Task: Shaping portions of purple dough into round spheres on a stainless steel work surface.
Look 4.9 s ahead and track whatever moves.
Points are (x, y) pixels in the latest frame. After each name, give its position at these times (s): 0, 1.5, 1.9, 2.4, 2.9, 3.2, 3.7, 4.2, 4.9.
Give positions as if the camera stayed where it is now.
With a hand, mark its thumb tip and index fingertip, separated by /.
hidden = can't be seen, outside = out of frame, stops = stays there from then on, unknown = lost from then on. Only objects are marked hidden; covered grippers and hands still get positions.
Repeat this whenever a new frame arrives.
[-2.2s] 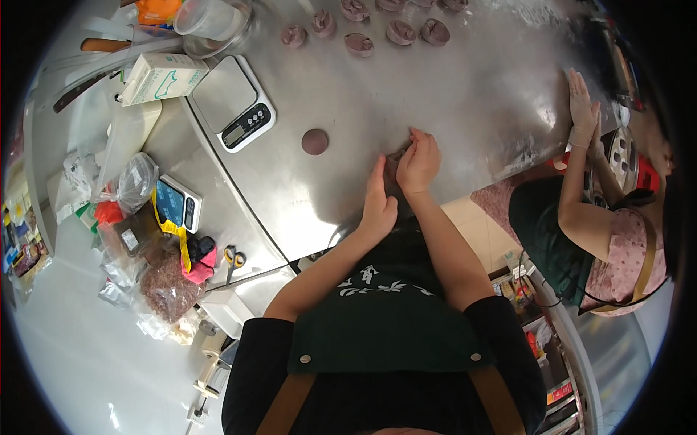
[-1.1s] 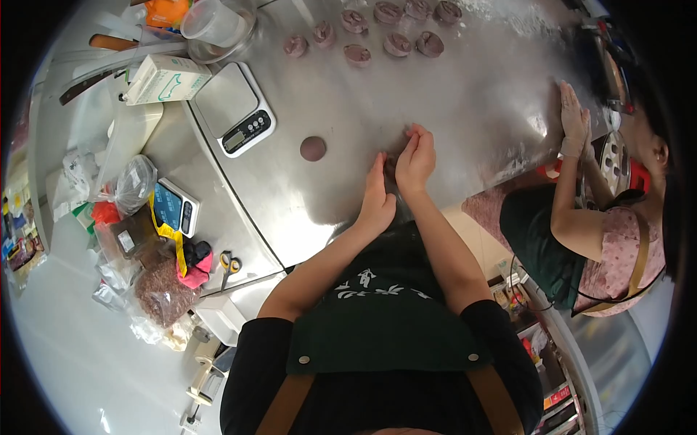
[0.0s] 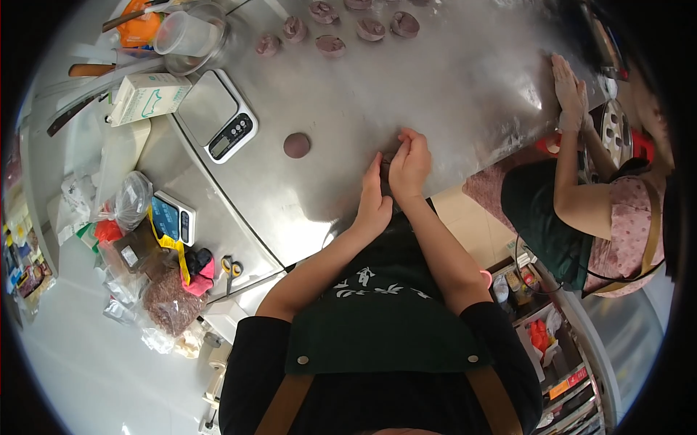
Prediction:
purple dough ball: (387, 170) (389, 168) (391, 166) (395, 175) (385, 158) (383, 152) (387, 157) (390, 165) (395, 171)
left hand: (383, 197)/(378, 156) (391, 200)/(381, 158) (388, 196)/(379, 155) (389, 205)/(385, 164) (387, 193)/(376, 152) (376, 175)/(366, 133) (381, 184)/(370, 141) (387, 200)/(376, 159) unknown
right hand: (405, 144)/(403, 131) (408, 136)/(405, 124) (408, 140)/(407, 127) (412, 150)/(411, 137) (398, 120)/(395, 110) (406, 118)/(401, 107) (411, 130)/(409, 118) (413, 140)/(411, 129) (412, 147)/(410, 135)

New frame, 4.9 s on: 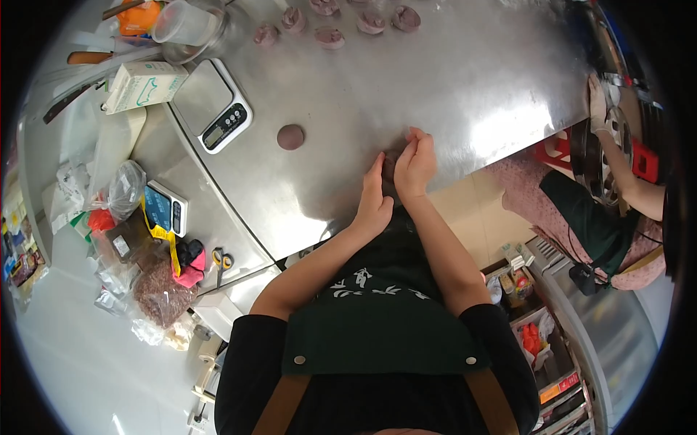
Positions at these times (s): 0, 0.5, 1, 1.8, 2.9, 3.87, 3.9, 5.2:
purple dough ball: (391, 166) (393, 172) (379, 152) (385, 154) (388, 146) (383, 139) (382, 139) (390, 159)
right hand: (409, 142)/(408, 130) (415, 145)/(413, 134) (396, 120)/(395, 105) (405, 127)/(404, 115) (411, 118)/(410, 106) (403, 106)/(404, 94) (404, 106)/(405, 93) (418, 137)/(416, 123)

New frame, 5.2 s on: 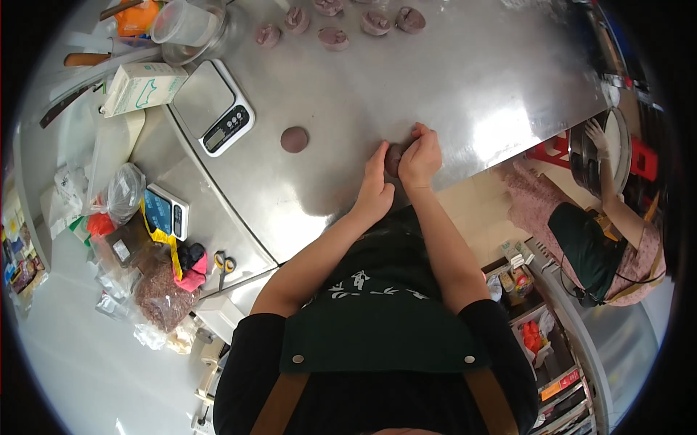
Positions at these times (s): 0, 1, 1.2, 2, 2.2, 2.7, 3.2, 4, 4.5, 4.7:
purple dough ball: (394, 159) (386, 139) (389, 142) (392, 153) (395, 153) (400, 163) (391, 142) (396, 151) (395, 142) (396, 144)
left hand: (385, 184)/(384, 143) (379, 170)/(371, 126) (383, 174)/(376, 132) (389, 183)/(385, 140) (386, 180)/(382, 139) (389, 188)/(391, 146) unknown
right hand: (421, 137)/(419, 123) (411, 106)/(412, 95) (410, 114)/(410, 104) (411, 122)/(411, 109) (422, 128)/(418, 117) (427, 141)/(427, 128) (415, 108)/(411, 99) (419, 122)/(418, 108) (418, 107)/(415, 96) (424, 117)/(421, 106)

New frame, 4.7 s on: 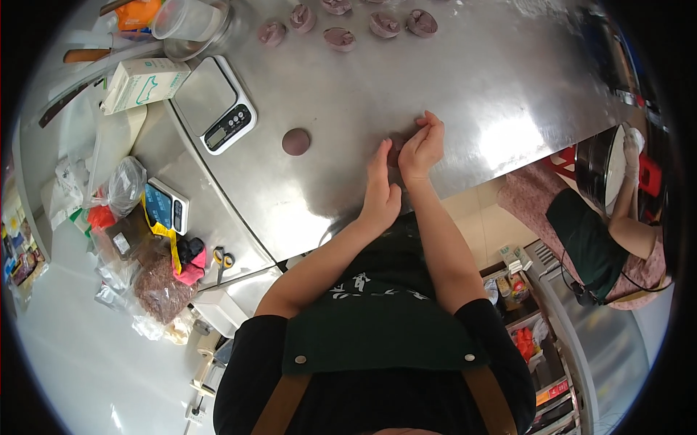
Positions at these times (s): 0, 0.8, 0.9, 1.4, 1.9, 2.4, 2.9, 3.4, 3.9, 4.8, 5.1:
purple dough ball: (396, 151) (395, 170) (395, 173) (398, 142) (393, 146) (393, 156) (395, 163) (401, 172) (394, 157) (398, 167) (400, 171)
left hand: (392, 188)/(385, 143) (385, 203)/(382, 159) (384, 202)/(382, 160) (388, 173)/(388, 128) (384, 166)/(380, 125) (387, 181)/(383, 139) unknown
right hand: (426, 125)/(424, 114) (424, 138)/(420, 126) (426, 142)/(423, 131) (425, 106)/(424, 96) (426, 115)/(423, 104) (423, 129)/(420, 118) (424, 135)/(420, 125) (430, 147)/(429, 135) (422, 122)/(421, 111) (423, 142)/(422, 126) (429, 146)/(425, 134)

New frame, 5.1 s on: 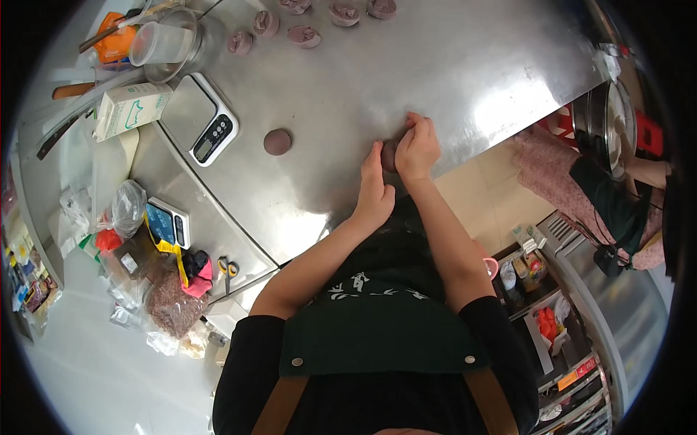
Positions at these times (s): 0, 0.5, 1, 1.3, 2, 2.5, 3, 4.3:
purple dough ball: (390, 156) (397, 163) (388, 147) (390, 142) (398, 157) (406, 167) (407, 166) (314, 172)
left hand: (386, 187)/(376, 143) (390, 189)/(387, 146) (386, 179)/(376, 134) (383, 169)/(375, 125) (391, 189)/(387, 145) (399, 203)/(391, 160) (416, 180)/(407, 145) (257, 183)/(333, 143)
right hand: (417, 126)/(410, 115) (417, 139)/(414, 125) (410, 110)/(406, 98) (415, 112)/(412, 100) (421, 126)/(416, 115) (431, 138)/(428, 125) (448, 166)/(444, 157) (321, 179)/(294, 150)

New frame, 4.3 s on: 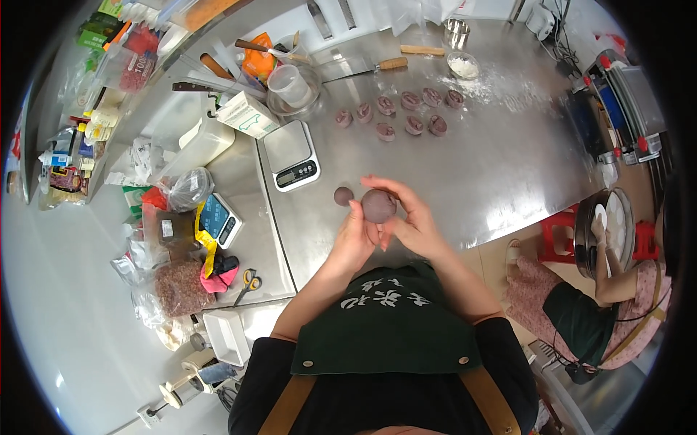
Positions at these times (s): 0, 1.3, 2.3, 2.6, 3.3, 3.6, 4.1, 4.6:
purple dough ball: (378, 206) (372, 216) (369, 212) (374, 215) (370, 219) stops
left hand: (343, 198)/(390, 198) (344, 220)/(378, 196) (341, 215)/(377, 199) (356, 220)/(383, 199) (337, 216)/(380, 211) (341, 221)/(383, 208) (338, 219)/(377, 206) (327, 213)/(375, 213)
right hand: (383, 206)/(373, 187) (358, 221)/(350, 190) (366, 211)/(352, 185) (370, 218)/(365, 186) (374, 203)/(360, 182) (364, 210)/(349, 196) stops

